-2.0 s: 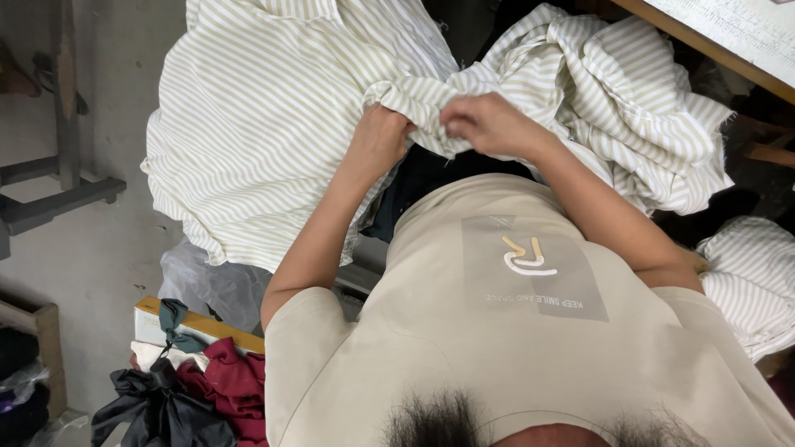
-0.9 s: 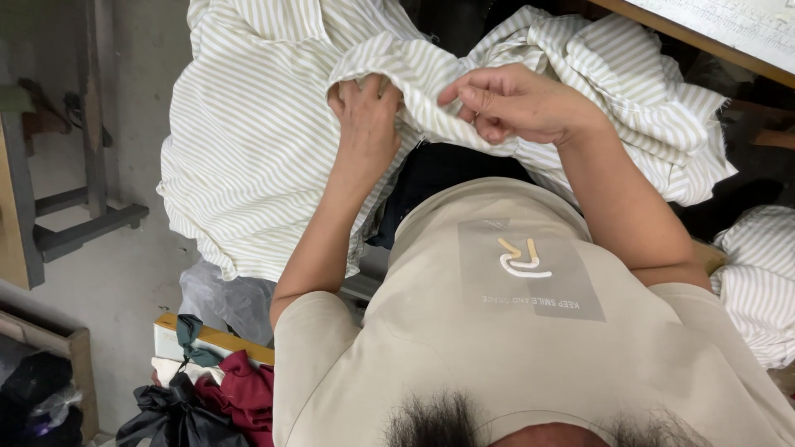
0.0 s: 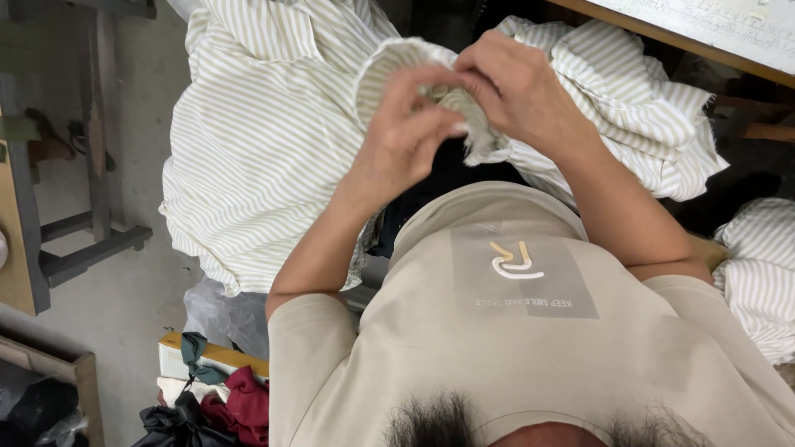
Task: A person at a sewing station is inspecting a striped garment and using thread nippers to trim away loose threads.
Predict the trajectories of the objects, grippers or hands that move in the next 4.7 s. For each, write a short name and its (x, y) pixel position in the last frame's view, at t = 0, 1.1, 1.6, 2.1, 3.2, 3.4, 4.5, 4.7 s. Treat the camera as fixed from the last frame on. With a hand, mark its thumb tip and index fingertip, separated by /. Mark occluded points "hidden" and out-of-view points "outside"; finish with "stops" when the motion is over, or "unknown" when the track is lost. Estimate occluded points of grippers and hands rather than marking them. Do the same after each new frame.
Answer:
white and beige striped garment: (578, 102) (609, 113) (601, 105) (606, 105) (592, 106) stops
left hand: (462, 116)/(459, 122) (449, 42)/(448, 44) (404, 23)/(404, 20) (360, 54)/(359, 48) (358, 56)/(354, 49) (441, 31)/(431, 25) (486, 27)/(483, 24) (487, 20)/(480, 20)
right hand: (455, 71)/(463, 74) (488, 91)/(493, 98) (502, 163)/(518, 128) (540, 150)/(565, 147) (558, 195)/(572, 171) (598, 201)/(600, 192) (616, 156)/(627, 158) (620, 147)/(632, 153)

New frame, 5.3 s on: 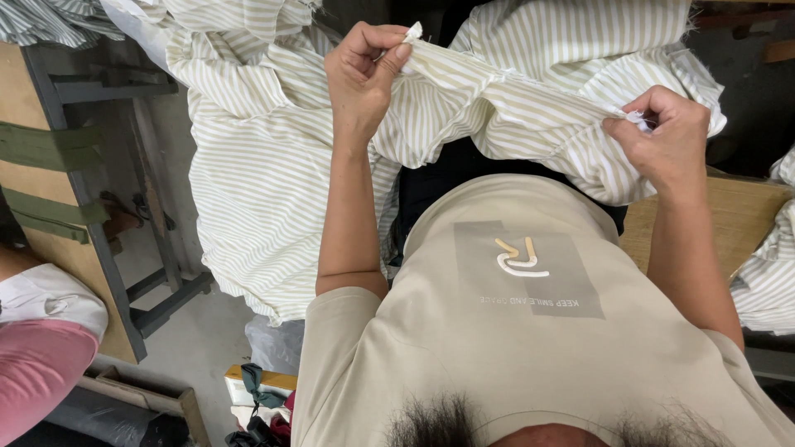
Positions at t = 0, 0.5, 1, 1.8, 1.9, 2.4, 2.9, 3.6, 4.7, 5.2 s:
white and beige striped garment: (549, 97) (557, 98) (561, 97) (598, 95) (608, 94) (587, 96) (583, 93) (600, 79) (585, 88) (596, 110)
left hand: (409, 45)/(405, 42) (434, 49)/(430, 46) (443, 49)/(440, 44) (502, 76)/(504, 83) (507, 73)/(509, 80) (481, 95)/(471, 98) (486, 8)/outside outside outside (621, 9)/(620, 10)
right hand: (607, 120)/(626, 122) (625, 118)/(647, 122) (627, 122)/(646, 123) (502, 74)/(505, 75) (515, 69)/(516, 76) (627, 17)/(623, 36) (640, 16)/(641, 33) outside/(661, 1) outside (649, 4)/(641, 7)

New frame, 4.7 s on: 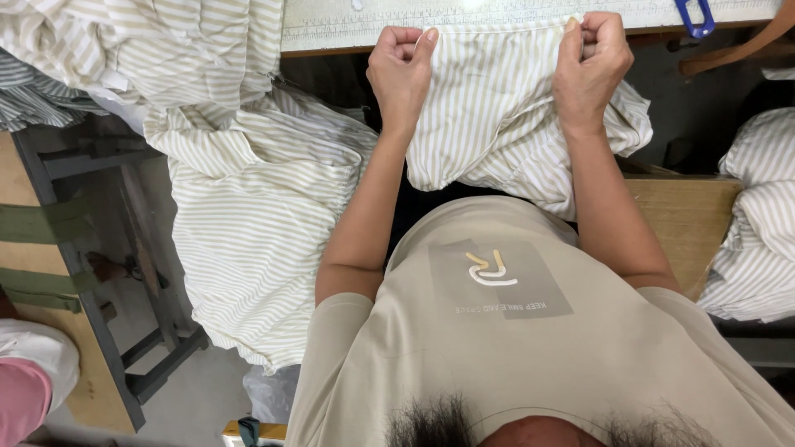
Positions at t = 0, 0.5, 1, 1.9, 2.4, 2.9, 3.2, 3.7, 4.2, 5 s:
white and beige striped garment: (519, 119) (527, 139) (530, 146) (503, 120) (504, 117) (509, 128) (512, 130) (500, 139) (493, 140) (493, 144)
blue thread nippers: (693, 14) (693, 14) (693, 14) hidden hidden (659, 9) (568, 83) (509, 89) (502, 94) (505, 104)
left hand: (433, 30)/(424, 41) (529, 55)/(527, 57) (508, 68)/(503, 69) unknown
right hand: (574, 19)/(577, 31) (551, 49)/(548, 51) (538, 66)/(535, 62) (500, 83)/(544, 94) (551, 98)/(561, 94) (678, 22)/outside (582, 65)/(565, 78) (501, 84)/(490, 94) (496, 72)/(486, 99) (496, 77)/(499, 116)

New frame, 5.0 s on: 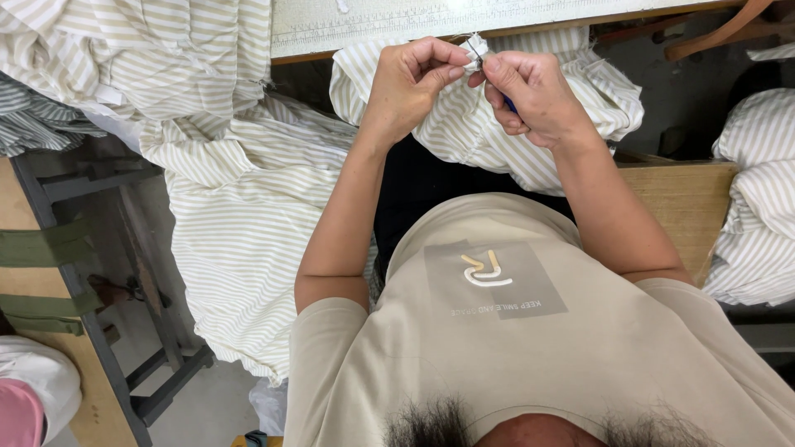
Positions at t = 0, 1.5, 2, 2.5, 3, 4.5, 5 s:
white and beige striped garment: (487, 127) (490, 123) (492, 120) (500, 108) (503, 86) (540, 3) (545, 18)
blue thread nippers: (496, 82) hidden (508, 70) (588, 31) outside stops
left hand: (463, 68)/(469, 61) (468, 82)/(468, 69) (464, 54)/(465, 46) (450, 30)/(450, 14) outside outside outside
right hand: (485, 59)/(491, 99) (507, 77)/(497, 102) (514, 74)/(503, 78) unknown

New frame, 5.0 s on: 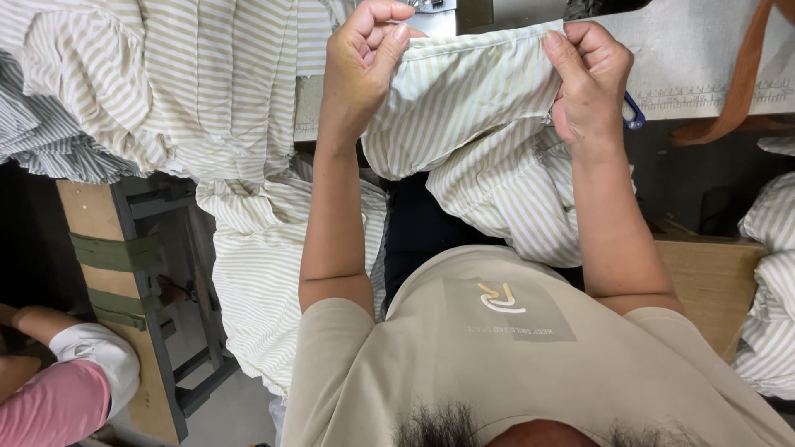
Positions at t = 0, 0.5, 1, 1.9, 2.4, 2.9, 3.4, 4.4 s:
white and beige striped garment: (497, 143) (473, 176) (459, 210) (465, 199) (456, 202) (441, 213) (434, 212) (470, 190)
left hand: (406, 29)/(411, 16) (370, 107)/(375, 91) (347, 224)/(345, 193) (366, 209)/(373, 201) (367, 195)/(367, 184) (372, 223)/(370, 204) (319, 196)/(319, 185) (328, 212)/(341, 195)
right hand: (549, 35)/(551, 41) (512, 90)/(516, 84) (384, 291)/(376, 295) (377, 289)/(377, 288) (391, 233)/(392, 234) (407, 168)/(412, 173) (430, 154)/(434, 158) (424, 214)/(422, 212)

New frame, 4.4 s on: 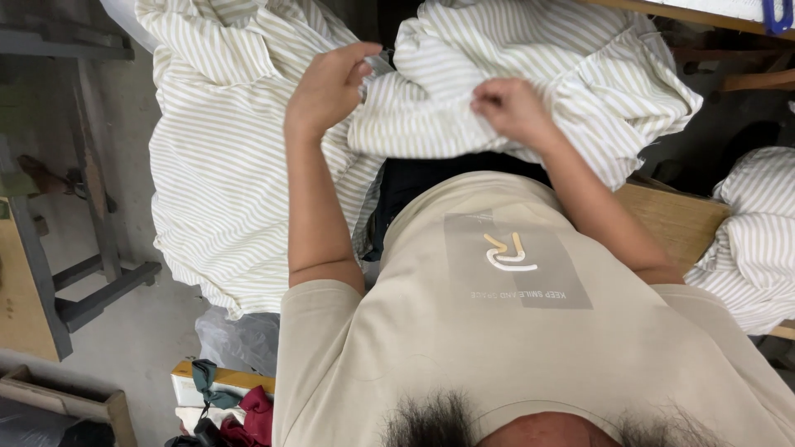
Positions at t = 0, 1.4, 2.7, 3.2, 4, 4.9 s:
white and beige striped garment: (540, 84) (554, 109) (531, 120) (535, 112) (558, 114) (556, 118)
left hand: (363, 70)/(383, 52) (475, 34)/(465, 37) (461, 91)/(453, 89) (482, 29)/(471, 11) (531, 12)/(528, 5) (525, 16)/(520, 25)
right hand: (473, 107)/(468, 104) (530, 139)/(544, 142) (519, 70)/(512, 59) (541, 37)/(549, 37) (532, 18)/(539, 4) (541, 2)/(542, 1)

